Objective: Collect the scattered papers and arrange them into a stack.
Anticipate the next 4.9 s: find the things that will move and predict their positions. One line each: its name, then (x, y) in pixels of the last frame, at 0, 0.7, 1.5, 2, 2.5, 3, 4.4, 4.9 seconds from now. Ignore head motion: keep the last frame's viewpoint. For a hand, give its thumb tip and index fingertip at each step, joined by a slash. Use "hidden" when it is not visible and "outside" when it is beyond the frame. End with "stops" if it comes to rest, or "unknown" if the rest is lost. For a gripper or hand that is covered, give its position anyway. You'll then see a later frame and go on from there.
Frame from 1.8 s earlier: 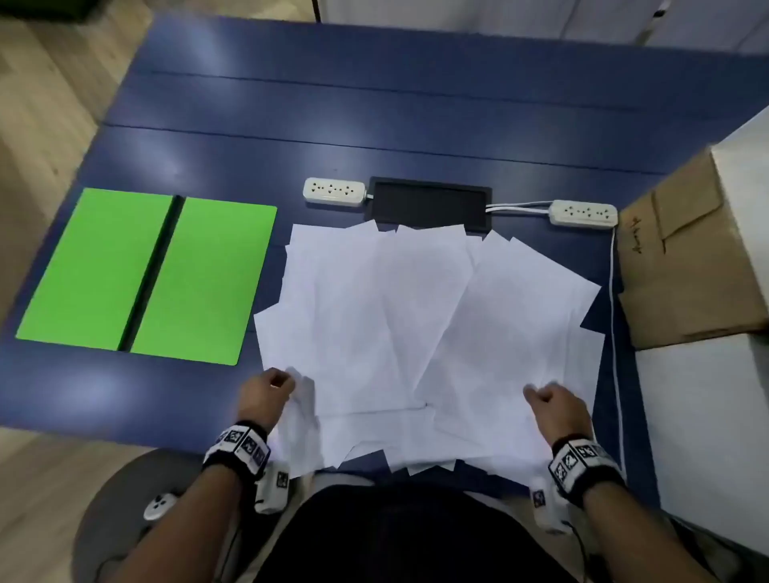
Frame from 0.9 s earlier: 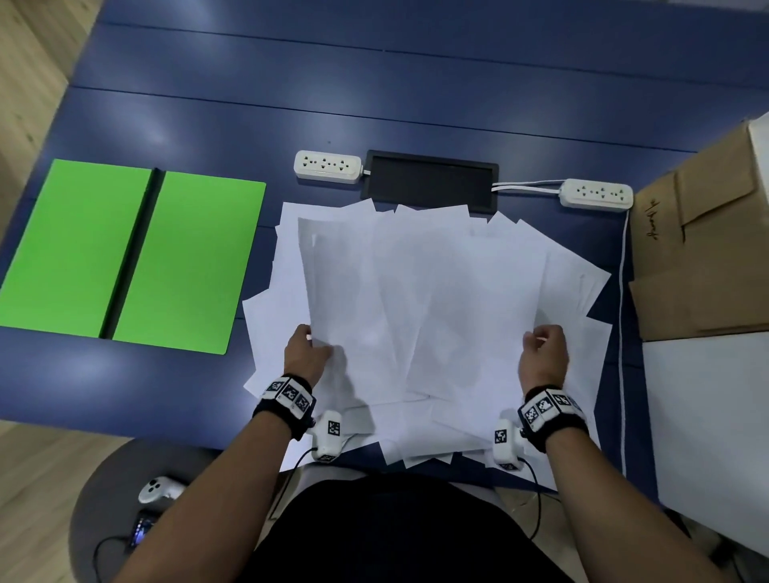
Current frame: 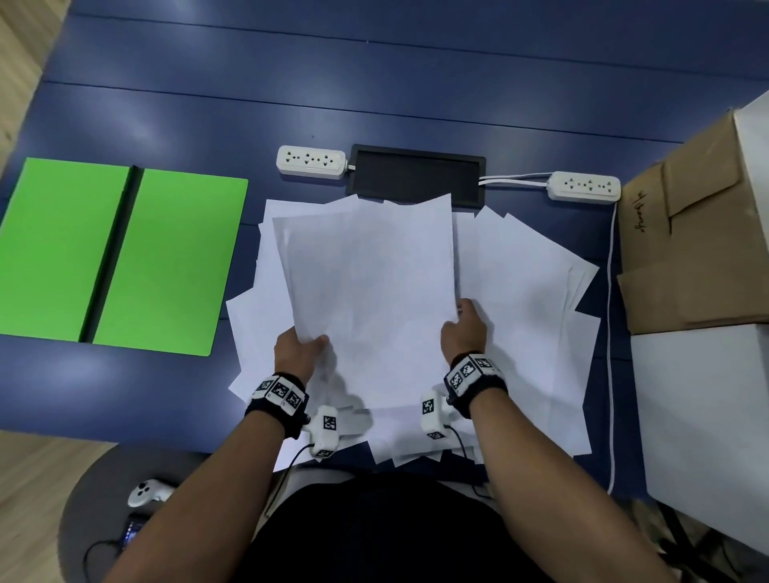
stack of white paper sheets: (375, 308) (359, 326) (346, 337) (343, 338) (343, 340) (344, 338) (324, 341) (308, 342)
left hand: (323, 339)/(318, 337) (304, 310)/(319, 339) (321, 349)/(315, 351) (318, 351)/(312, 353) (318, 350)/(311, 351) (318, 351)/(312, 354) (305, 355)/(299, 358) (296, 355)/(287, 357)
right hand: (458, 327)/(451, 309) (417, 335)/(413, 328) (563, 356)/(568, 362) (578, 355)/(578, 360) (594, 313)/(609, 315) (527, 351)/(536, 348) (472, 363)/(483, 353) (436, 345)/(446, 334)

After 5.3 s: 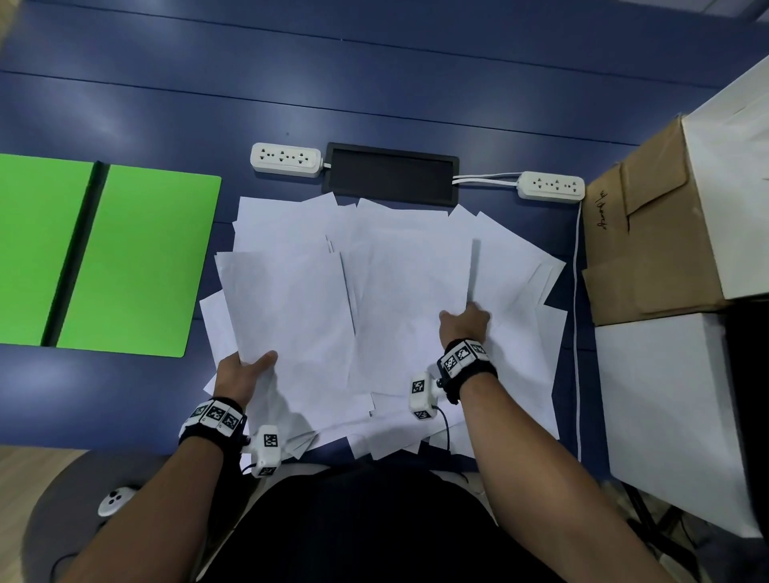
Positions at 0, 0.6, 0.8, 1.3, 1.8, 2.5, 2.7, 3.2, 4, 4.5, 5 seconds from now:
stack of white paper sheets: (294, 339) (301, 337) (304, 337) (313, 337) (317, 330) (317, 334) (318, 335) (308, 337) (303, 332) (283, 336) (286, 338)
left hand: (274, 354)/(267, 355) (276, 352)/(269, 353) (281, 350)/(276, 350) (290, 351)/(283, 353) (291, 346)/(289, 349) (282, 335)/(273, 337) (275, 331)/(257, 329) (235, 320)/(214, 330) (232, 340)/(241, 343) (265, 341)/(254, 348) (257, 347)/(244, 353)
right hand: (444, 314)/(455, 311) (486, 332)/(506, 334) (489, 329)/(508, 332) (484, 319)/(502, 325) (510, 263)/(515, 245) (359, 343)/(370, 327) (356, 344)/(359, 341) (360, 346)/(360, 335) (350, 334)/(354, 332) (336, 353)/(322, 338) (366, 314)/(391, 299)

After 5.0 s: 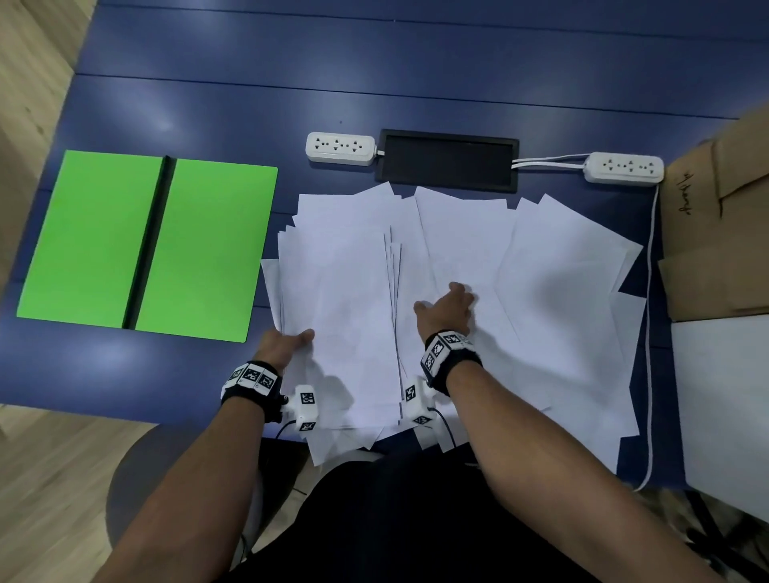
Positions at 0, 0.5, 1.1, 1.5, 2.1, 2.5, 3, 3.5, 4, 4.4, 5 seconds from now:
right hand: (421, 305)/(447, 289) (493, 333)/(510, 324) (577, 339)/(579, 323) (592, 354)/(600, 357) (587, 331)/(610, 332) (588, 327)/(608, 322) (633, 276)/(641, 263) (502, 295)/(504, 289) (503, 301)/(505, 290) (514, 322)/(523, 314) (541, 329)/(546, 319)

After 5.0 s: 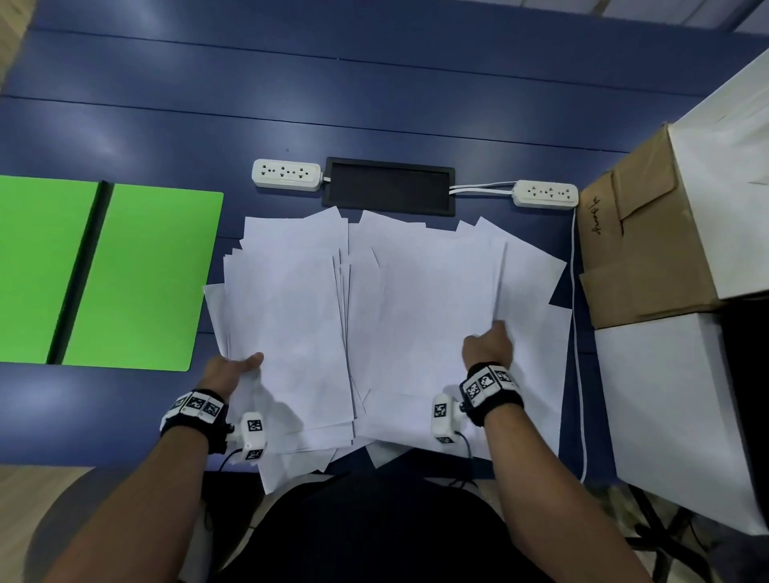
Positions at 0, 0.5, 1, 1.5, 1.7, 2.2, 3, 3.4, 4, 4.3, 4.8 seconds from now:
left hand: (262, 359)/(250, 364) (263, 358)/(249, 365) (261, 358)/(251, 361) (261, 358)/(248, 363) (262, 357)/(248, 364) (262, 357)/(247, 363) (263, 357)/(250, 368) (254, 357)/(248, 368) (269, 361)/(265, 358) stops
right hand: (480, 342)/(485, 331) (562, 343)/(565, 333) (546, 379)/(560, 380) (579, 355)/(592, 344) (623, 316)/(640, 311) (521, 373)/(528, 374) (563, 285)/(581, 256) (385, 291)/(384, 271) (340, 338)/(346, 332) (366, 362)/(368, 357) (378, 347)/(379, 347)

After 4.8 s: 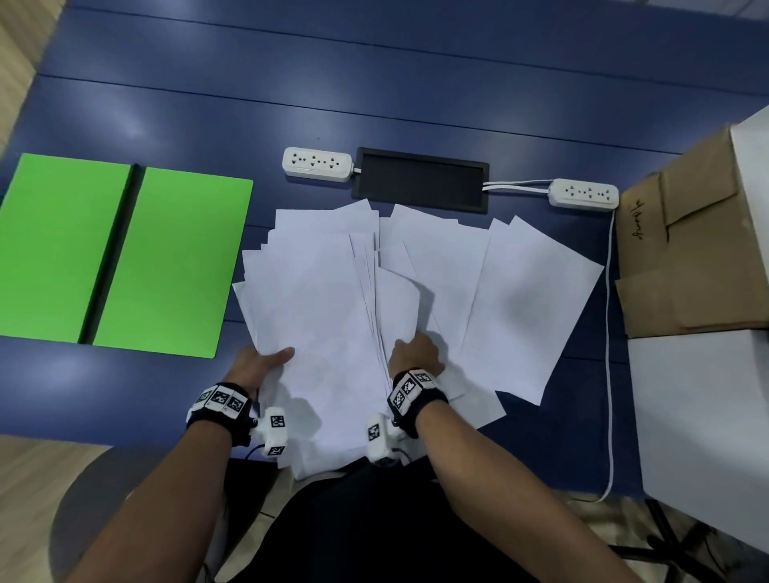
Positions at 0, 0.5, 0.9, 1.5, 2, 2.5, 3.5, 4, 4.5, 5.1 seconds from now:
right hand: (404, 345)/(404, 345) (423, 317)/(431, 304) (389, 319)/(404, 326) (389, 336)/(389, 337) (391, 333)/(390, 329) (379, 334)/(379, 340) (518, 334)/(526, 326) (465, 364)/(476, 347) (548, 351)/(577, 357) (550, 346)/(583, 341)

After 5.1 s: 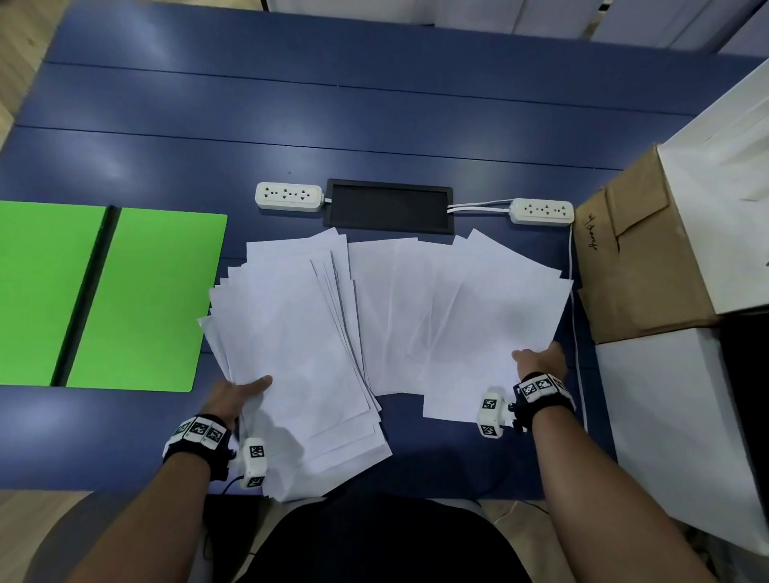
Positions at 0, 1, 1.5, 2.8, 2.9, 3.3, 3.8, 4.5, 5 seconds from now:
stack of white paper sheets: (294, 364) (294, 364) (295, 364) (292, 365) (294, 366) (311, 361) (331, 357) (339, 357) (343, 359)
left hand: (270, 382)/(263, 378) (270, 382)/(263, 379) (271, 383)/(263, 381) (270, 382)/(263, 377) (270, 381)/(263, 378) (285, 375)/(277, 375) (263, 331)/(278, 356) (305, 362)/(290, 372) (314, 366)/(303, 373)
right hand: (520, 357)/(552, 350) (530, 353)/(545, 353) (500, 359)/(517, 349) (427, 346)/(435, 339) (446, 345)/(453, 338) (507, 321)/(516, 330) (378, 355)/(390, 346) (377, 352)/(382, 348) (376, 353)/(383, 350)

